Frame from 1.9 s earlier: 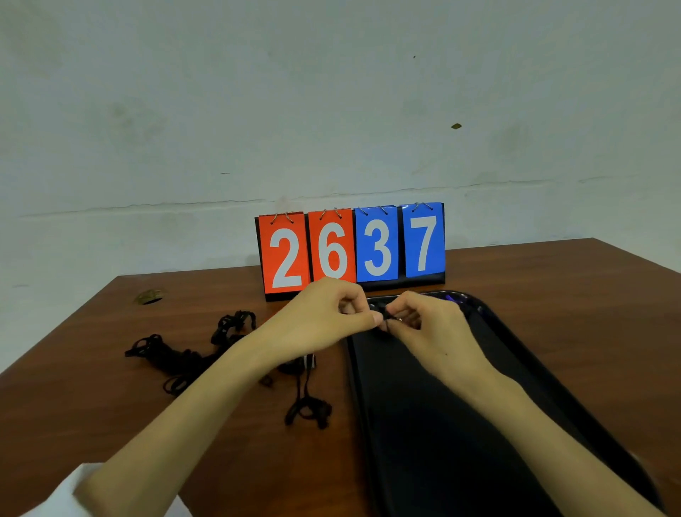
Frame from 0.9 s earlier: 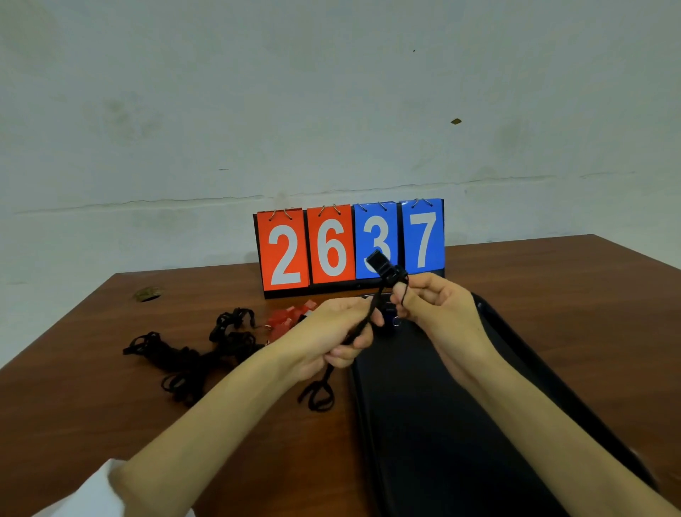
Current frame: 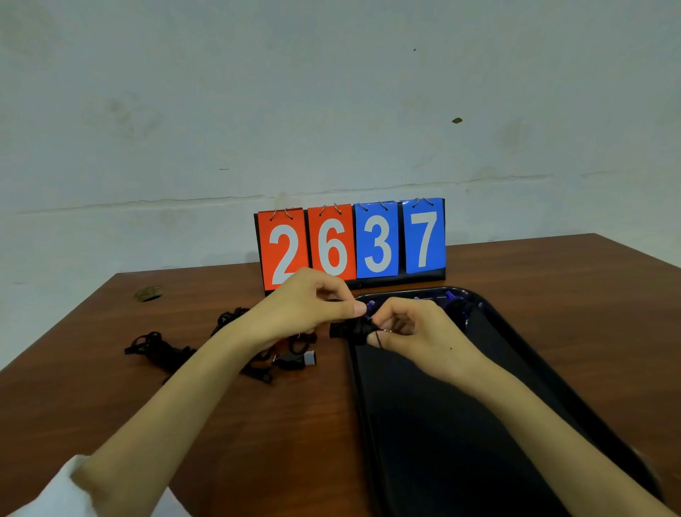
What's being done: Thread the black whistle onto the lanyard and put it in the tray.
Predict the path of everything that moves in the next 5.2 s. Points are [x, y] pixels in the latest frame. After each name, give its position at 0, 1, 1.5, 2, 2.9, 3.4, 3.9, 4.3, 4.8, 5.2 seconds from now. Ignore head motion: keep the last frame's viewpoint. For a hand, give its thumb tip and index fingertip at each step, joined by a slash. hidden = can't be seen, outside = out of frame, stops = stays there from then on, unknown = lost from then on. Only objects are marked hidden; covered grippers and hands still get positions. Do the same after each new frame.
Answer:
black whistle with lanyard: [352, 329] [408, 274] [385, 313] [345, 343] [390, 292] [371, 319] [359, 326] [366, 316] [371, 309] [376, 299]
left hand: [367, 303]/[360, 312] [389, 315]/[383, 338] [400, 342]/[391, 355] [365, 298]/[358, 316] [382, 316]/[384, 319] [366, 310]/[371, 307] [366, 305]/[365, 299] [369, 296]/[365, 297] [368, 293]/[370, 290] [369, 291]/[374, 284]
right hand: [366, 336]/[366, 329] [416, 283]/[423, 282] [390, 318]/[391, 310] [362, 346]/[360, 341] [398, 301]/[402, 295] [377, 328]/[376, 318] [369, 332]/[369, 323] [378, 324]/[376, 310] [380, 325]/[380, 306] [378, 309]/[380, 303]

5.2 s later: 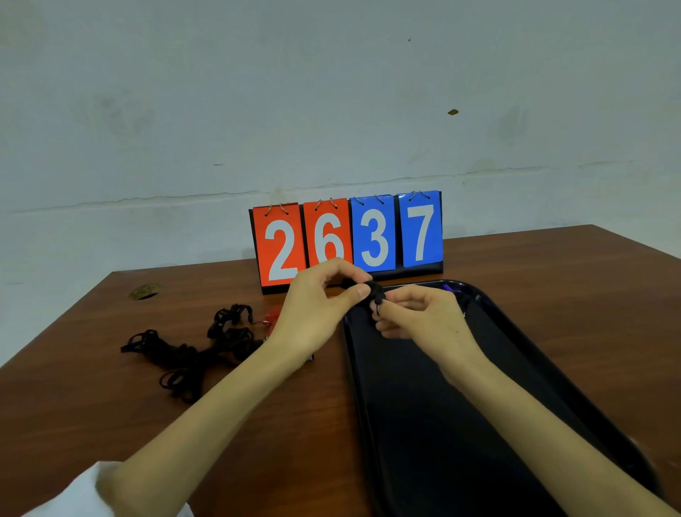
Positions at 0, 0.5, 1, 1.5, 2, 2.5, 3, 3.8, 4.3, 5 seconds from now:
black whistle with lanyard: [372, 293] [374, 288] [382, 300] [379, 315] [376, 315] [376, 312] [376, 317] [377, 313] [378, 318] [369, 312]
left hand: [365, 285]/[370, 278] [358, 274]/[360, 268] [372, 292]/[375, 280] [373, 307]/[377, 297] [366, 308]/[373, 302] [364, 307]/[369, 301] [365, 312]/[374, 306] [366, 307]/[376, 303] [366, 313]/[372, 308] [357, 306]/[343, 278]
right hand: [375, 303]/[376, 297] [380, 304]/[383, 294] [376, 308]/[385, 306] [371, 319]/[381, 314] [369, 321]/[379, 315] [372, 323]/[383, 315] [370, 323]/[377, 316] [372, 319]/[381, 307] [369, 328]/[379, 319] [370, 317]/[376, 308]

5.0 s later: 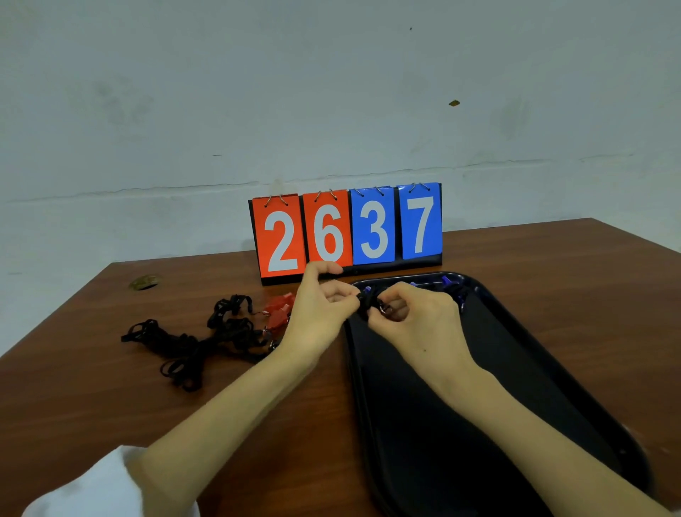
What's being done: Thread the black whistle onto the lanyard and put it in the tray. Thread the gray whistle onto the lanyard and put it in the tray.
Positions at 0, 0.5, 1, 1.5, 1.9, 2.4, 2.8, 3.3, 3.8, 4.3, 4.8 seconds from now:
black whistle with lanyard: [368, 302] [375, 303] [369, 309] [394, 349] [400, 344] [375, 345] [381, 341] [396, 353] stops
gray whistle with lanyard: hidden hidden hidden [291, 346] [291, 346] [291, 346] [296, 345] [305, 290] [380, 253] [441, 253] [458, 265]
left hand: [356, 296]/[343, 268] [362, 301]/[372, 290] [360, 297]/[366, 295] [390, 330]/[401, 328] [312, 266]/[330, 267] [286, 330]/[291, 319] [292, 356]/[297, 337] [309, 301]/[304, 295] [321, 291]/[325, 261] [277, 293]/[271, 305] [237, 287]/[244, 280]
right hand: [369, 307]/[375, 298] [372, 307]/[380, 298] [363, 314]/[373, 310] [388, 347]/[403, 345] [400, 341]/[421, 346] [369, 348]/[391, 307] [359, 337]/[381, 306] [384, 319]/[388, 294] [381, 233]/[366, 242] [430, 250]/[431, 270] [442, 265]/[447, 279]

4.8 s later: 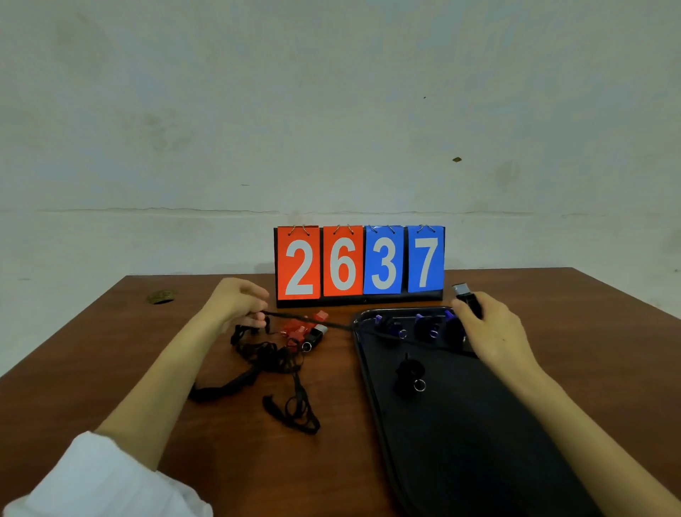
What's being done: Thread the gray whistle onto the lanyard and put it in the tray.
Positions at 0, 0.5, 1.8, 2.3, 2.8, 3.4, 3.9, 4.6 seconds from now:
gray whistle with lanyard: [467, 300] [377, 283] [432, 278] [370, 343] [399, 291] [375, 344] [378, 318] [399, 315]
left hand: [261, 307]/[267, 300] [361, 277]/[381, 283] [392, 327]/[387, 338] [377, 322]/[388, 322] [400, 312]/[396, 330] [390, 323]/[378, 331] [381, 306]/[377, 335] [402, 322]/[386, 330]
right hand: [454, 298]/[457, 311] [382, 280]/[379, 277] [432, 288]/[428, 279] [380, 361]/[376, 346] [408, 310]/[404, 304] [387, 352]/[382, 340] [391, 334]/[391, 321] [405, 326]/[407, 319]

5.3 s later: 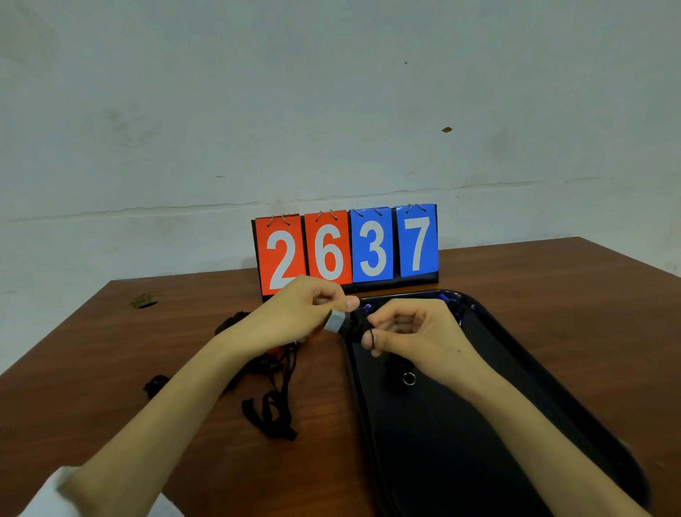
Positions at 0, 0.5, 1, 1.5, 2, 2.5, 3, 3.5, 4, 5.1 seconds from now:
gray whistle with lanyard: [349, 324] [394, 271] [378, 326] [335, 361] [361, 301] [386, 293] [380, 313] [371, 317] [369, 325] [369, 328]
left hand: [355, 297]/[347, 319] [362, 292]/[361, 320] [388, 332]/[370, 342] [366, 320]/[345, 334] [356, 298]/[353, 330] [372, 314]/[375, 313] [368, 305]/[374, 302] [364, 300]/[364, 300] [360, 312]/[360, 316] [364, 321]/[369, 317]
right hand: [363, 339]/[362, 326] [401, 289]/[401, 282] [377, 331]/[375, 323] [354, 362]/[349, 359] [376, 317]/[370, 307] [398, 305]/[400, 301] [382, 321]/[384, 309] [375, 325]/[379, 315] [370, 341]/[372, 332] [371, 338]/[373, 332]

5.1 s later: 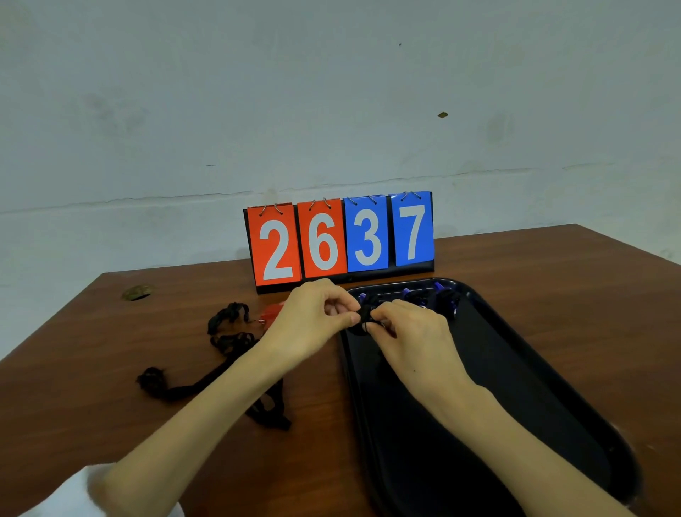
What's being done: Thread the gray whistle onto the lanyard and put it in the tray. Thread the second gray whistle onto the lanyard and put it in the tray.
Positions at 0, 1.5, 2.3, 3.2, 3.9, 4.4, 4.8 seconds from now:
gray whistle with lanyard: [363, 318] [356, 335] [456, 350] hidden hidden [436, 350] hidden
gray whistle with lanyard: hidden hidden [293, 322] [295, 318] [388, 270] [413, 251] [385, 261]
left hand: [358, 310]/[363, 306] [352, 315]/[347, 320] [401, 364]/[407, 324] [303, 315]/[285, 311] [351, 309]/[348, 284] [265, 295]/[264, 307] [288, 317]/[289, 306]
right hand: [364, 327]/[367, 321] [357, 334]/[357, 329] [463, 348]/[463, 357] [372, 309]/[375, 315] [386, 263]/[369, 266] [413, 248]/[411, 250] [383, 265]/[371, 260]

